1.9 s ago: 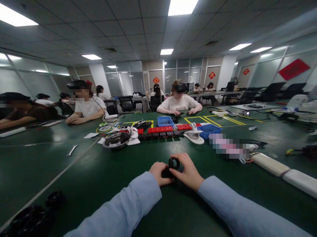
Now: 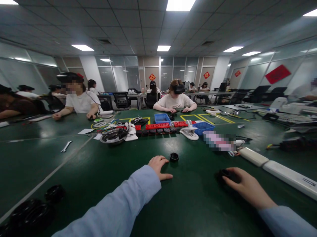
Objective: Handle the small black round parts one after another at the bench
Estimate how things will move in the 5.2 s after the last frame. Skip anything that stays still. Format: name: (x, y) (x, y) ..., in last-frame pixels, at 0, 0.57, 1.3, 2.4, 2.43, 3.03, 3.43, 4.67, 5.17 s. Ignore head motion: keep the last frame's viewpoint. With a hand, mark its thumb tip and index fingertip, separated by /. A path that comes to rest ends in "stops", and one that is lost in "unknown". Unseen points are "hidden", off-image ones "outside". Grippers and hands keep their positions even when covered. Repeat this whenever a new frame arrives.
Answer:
black plastic ring nut: (225, 176) (226, 166) (229, 164) stops
black threaded barrel: (174, 158) (174, 158) (219, 186) (229, 157) (229, 157) (231, 158) (230, 161) stops
black round fitting with ring: (6, 230) (6, 230) (6, 230) (6, 230) (6, 230) (6, 230) (6, 230) hidden (120, 234)
right hand: (223, 177)/(223, 171) (222, 165)/(223, 157) (219, 190)/(212, 177) (229, 159)/(233, 157) (229, 160)/(233, 157) (231, 161)/(236, 153) (169, 169)/(169, 159) (162, 161)/(164, 152) (163, 162)/(164, 153)

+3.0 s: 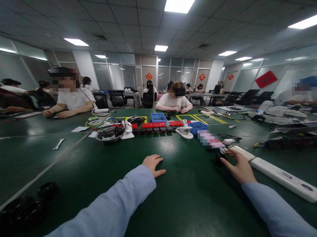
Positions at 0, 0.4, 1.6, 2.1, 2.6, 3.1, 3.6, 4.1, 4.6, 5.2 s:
black round fitting with ring: (3, 224) (3, 224) hidden (116, 227) (156, 164) (158, 162) (159, 159) (161, 162) (159, 161) (161, 163)
right hand: (222, 158)/(226, 150) (164, 165)/(165, 156) (157, 158)/(160, 150) (158, 159)/(160, 151) (166, 158)/(163, 154) (162, 170)/(157, 159) (159, 165)/(161, 157) (165, 170)/(160, 163) (159, 166)/(160, 158) (165, 171)/(161, 164)

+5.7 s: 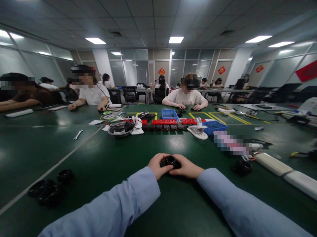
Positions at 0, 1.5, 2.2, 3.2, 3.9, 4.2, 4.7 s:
right hand: (170, 174)/(166, 161) (168, 171)/(172, 164) (170, 173)/(172, 165) (170, 170)/(169, 163) (173, 171)/(167, 162) (172, 170)/(169, 163) (169, 166)/(169, 159)

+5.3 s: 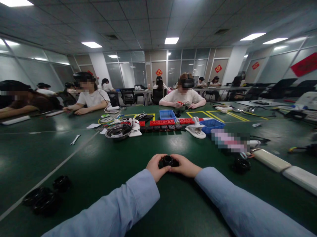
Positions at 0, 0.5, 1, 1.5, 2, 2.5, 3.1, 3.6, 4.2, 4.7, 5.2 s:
right hand: (168, 170)/(167, 163) (172, 173)/(166, 164) (168, 167)/(171, 162) (170, 166)/(168, 152) (168, 162)/(167, 150) (166, 167)/(169, 161) (173, 177)/(165, 167) (165, 169)/(170, 163) (170, 175)/(166, 166) (166, 174)/(163, 161) (168, 174)/(169, 165)

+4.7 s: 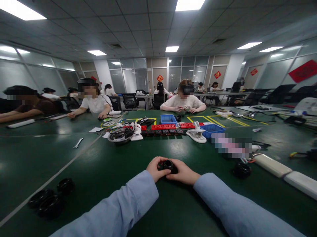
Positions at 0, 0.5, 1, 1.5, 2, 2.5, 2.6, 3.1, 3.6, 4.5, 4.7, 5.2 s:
left hand: (169, 172)/(167, 161) (169, 173)/(168, 162) (170, 174)/(170, 162) (170, 174)/(168, 163) (169, 173)/(165, 158) (171, 176)/(165, 167) (170, 176)/(165, 169) (169, 183)/(168, 170) (170, 177)/(168, 167) (169, 177)/(168, 163) (170, 177)/(169, 163) (172, 179)/(167, 169)
right hand: (168, 178)/(165, 164) (169, 178)/(170, 169) (170, 178)/(167, 167) (169, 178)/(171, 170) (171, 184)/(167, 160) (165, 172)/(168, 162) (166, 171)/(168, 164) (170, 176)/(165, 165) (168, 173)/(169, 163) (170, 175)/(167, 164) (169, 173)/(170, 164) (170, 178)/(166, 164)

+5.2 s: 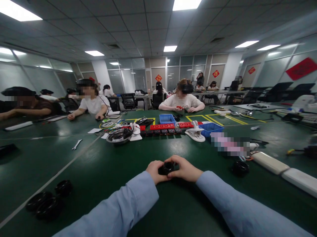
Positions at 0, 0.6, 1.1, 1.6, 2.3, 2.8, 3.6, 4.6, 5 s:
right hand: (169, 177)/(165, 164) (168, 173)/(168, 163) (170, 179)/(164, 165) (168, 173)/(167, 161) (169, 178)/(164, 163) (168, 173)/(168, 162) (170, 175)/(167, 163) (173, 178)/(167, 164) (168, 171)/(172, 164)

